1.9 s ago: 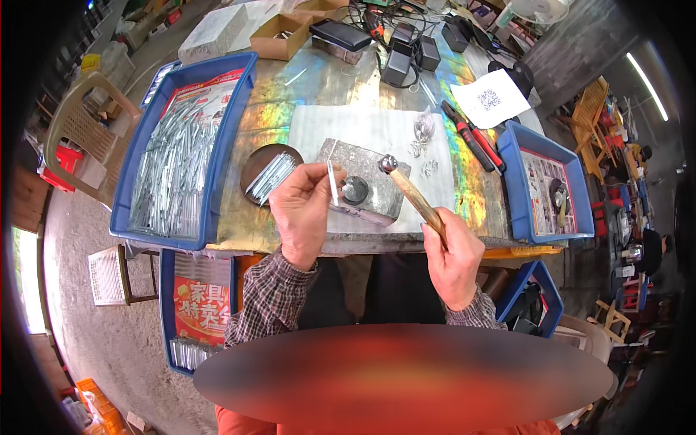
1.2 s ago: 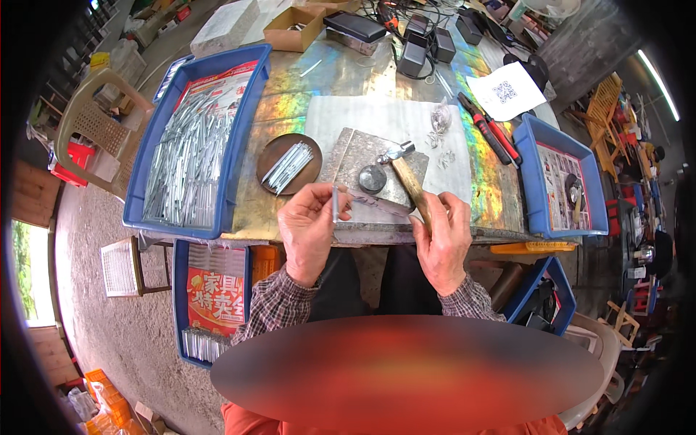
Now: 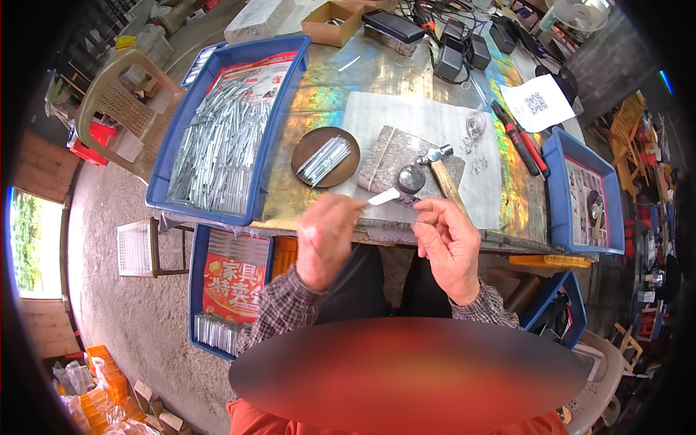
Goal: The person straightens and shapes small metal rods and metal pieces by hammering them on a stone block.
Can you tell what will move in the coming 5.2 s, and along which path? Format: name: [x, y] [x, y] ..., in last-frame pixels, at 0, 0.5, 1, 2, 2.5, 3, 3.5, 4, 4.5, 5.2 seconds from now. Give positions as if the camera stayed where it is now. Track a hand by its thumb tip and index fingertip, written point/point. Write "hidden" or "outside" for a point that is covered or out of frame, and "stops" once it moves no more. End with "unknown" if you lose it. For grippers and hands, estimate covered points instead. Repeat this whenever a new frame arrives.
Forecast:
thin silver metal strip: hidden hidden hidden hidden [217, 141] [283, 150] [321, 159] [336, 146] [363, 131] [366, 138]
left hand: [355, 211]/[360, 202] [313, 168]/[314, 169] [244, 166]/[243, 162] [208, 156]/[208, 156] [217, 155]/[215, 150] [282, 169]/[283, 162] [320, 177]/[318, 172] [340, 161]/[338, 159] [367, 142]/[365, 140] [370, 151]/[368, 146]
right hand: [415, 224]/[416, 209] [421, 234]/[419, 230] [426, 231]/[424, 228] [431, 227]/[432, 221] [489, 190]/[491, 185] [477, 174]/[478, 171] [471, 175]/[471, 174] [469, 179]/[472, 175] [470, 179]/[475, 173] [473, 170]/[479, 158]

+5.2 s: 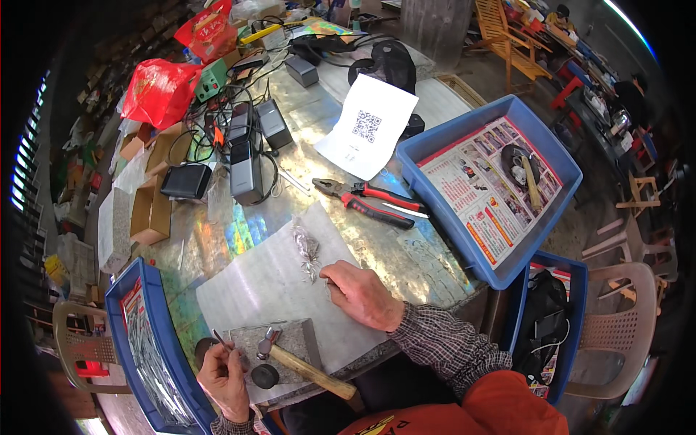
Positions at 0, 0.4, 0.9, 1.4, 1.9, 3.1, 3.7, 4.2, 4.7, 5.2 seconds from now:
thin silver metal strip: [223, 343] [224, 341] [228, 347] [252, 353] [273, 358] [282, 364] [245, 381] [248, 373] [265, 365] [249, 370]
tiny metal rivet: [325, 281] [326, 282] [326, 290] [316, 339] hidden hidden hidden hidden hidden hidden
left hand: [232, 352]/[230, 346] [234, 350]/[231, 343] [239, 357]/[237, 350] [270, 370]/[266, 360] [292, 378]/[290, 366] [278, 382]/[277, 372] [242, 383]/[236, 381] [251, 374]/[243, 370] [264, 368]/[257, 364] [261, 374]/[261, 370]
right hand: [332, 287]/[327, 276] [333, 288]/[326, 279] [333, 292]/[327, 285] [329, 339]/[319, 336] [327, 366]/[314, 365] [321, 379]/[308, 378] [324, 374]/[307, 375] [320, 369]/[307, 370] [308, 356]/[293, 354] [307, 375]/[291, 376]

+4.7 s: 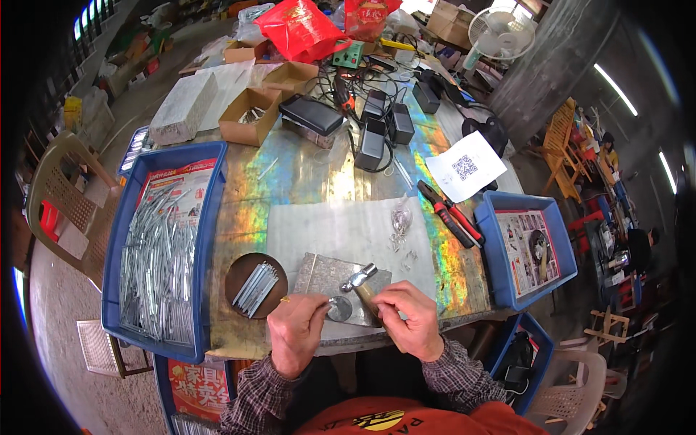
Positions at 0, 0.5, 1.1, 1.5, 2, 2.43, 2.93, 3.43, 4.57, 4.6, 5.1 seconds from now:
thin silver metal strip: [327, 303] [317, 300] [324, 312] [324, 316] [324, 318] [323, 319] [323, 322] [321, 323] [305, 309] [302, 306] [306, 293]
left hand: [322, 306]/[321, 300] [329, 308]/[329, 305] [331, 319]/[333, 310] [330, 320]/[332, 315] [331, 323]/[332, 316] [332, 323]/[328, 318] [336, 326]/[328, 322] [331, 326]/[327, 318] [313, 312]/[316, 304] [311, 309]/[314, 301] [316, 297]/[317, 292]
right hand: [383, 305]/[375, 297] [379, 321]/[370, 315] [370, 335]/[366, 331] [369, 337]/[370, 333] [367, 338]/[370, 333] [366, 338]/[369, 334] [367, 335]/[368, 333] [365, 335]/[368, 332] [362, 331]/[365, 330] [364, 331]/[367, 330] [371, 331]/[374, 328]

